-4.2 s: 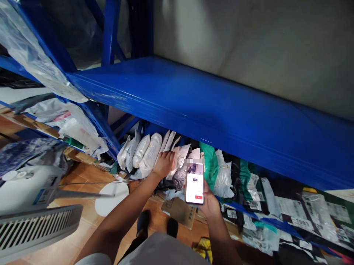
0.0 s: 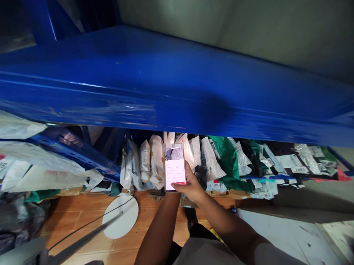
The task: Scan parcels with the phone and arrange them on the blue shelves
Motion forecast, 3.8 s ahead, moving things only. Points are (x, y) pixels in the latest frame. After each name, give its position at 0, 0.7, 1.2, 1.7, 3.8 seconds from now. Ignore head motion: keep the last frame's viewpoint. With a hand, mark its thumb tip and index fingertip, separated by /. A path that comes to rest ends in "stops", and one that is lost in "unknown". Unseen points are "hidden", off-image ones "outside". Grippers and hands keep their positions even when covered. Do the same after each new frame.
smartphone: (175, 169) (175, 173) (149, 208) (143, 210) (204, 153)
right hand: (172, 186)/(177, 161) (177, 193)/(177, 164) (158, 238)/(149, 197) (153, 243)/(143, 204) (211, 158)/(206, 146)

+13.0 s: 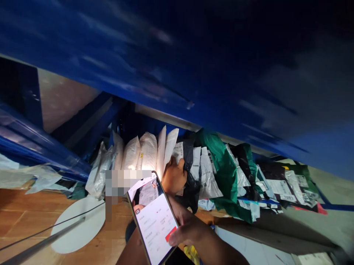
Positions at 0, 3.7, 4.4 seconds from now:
smartphone: (154, 219) (182, 221) outside
dark grey parcel with white label: (178, 155) (186, 165) (190, 164)
left hand: (182, 171)/(183, 165) (186, 179)/(179, 173) (192, 180)/(183, 175)
right hand: (169, 252)/(151, 199) (186, 205)/(179, 203) outside/(261, 242)

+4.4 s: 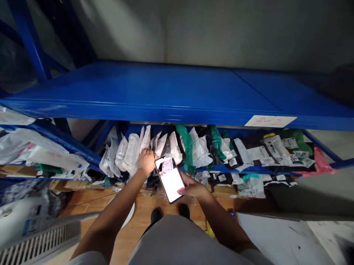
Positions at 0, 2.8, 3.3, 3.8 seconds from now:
smartphone: (170, 179) (131, 159) (128, 159) (136, 161)
right hand: (181, 195)/(171, 171) (133, 155)/(135, 152) (129, 168)/(131, 153) (137, 174)/(140, 154)

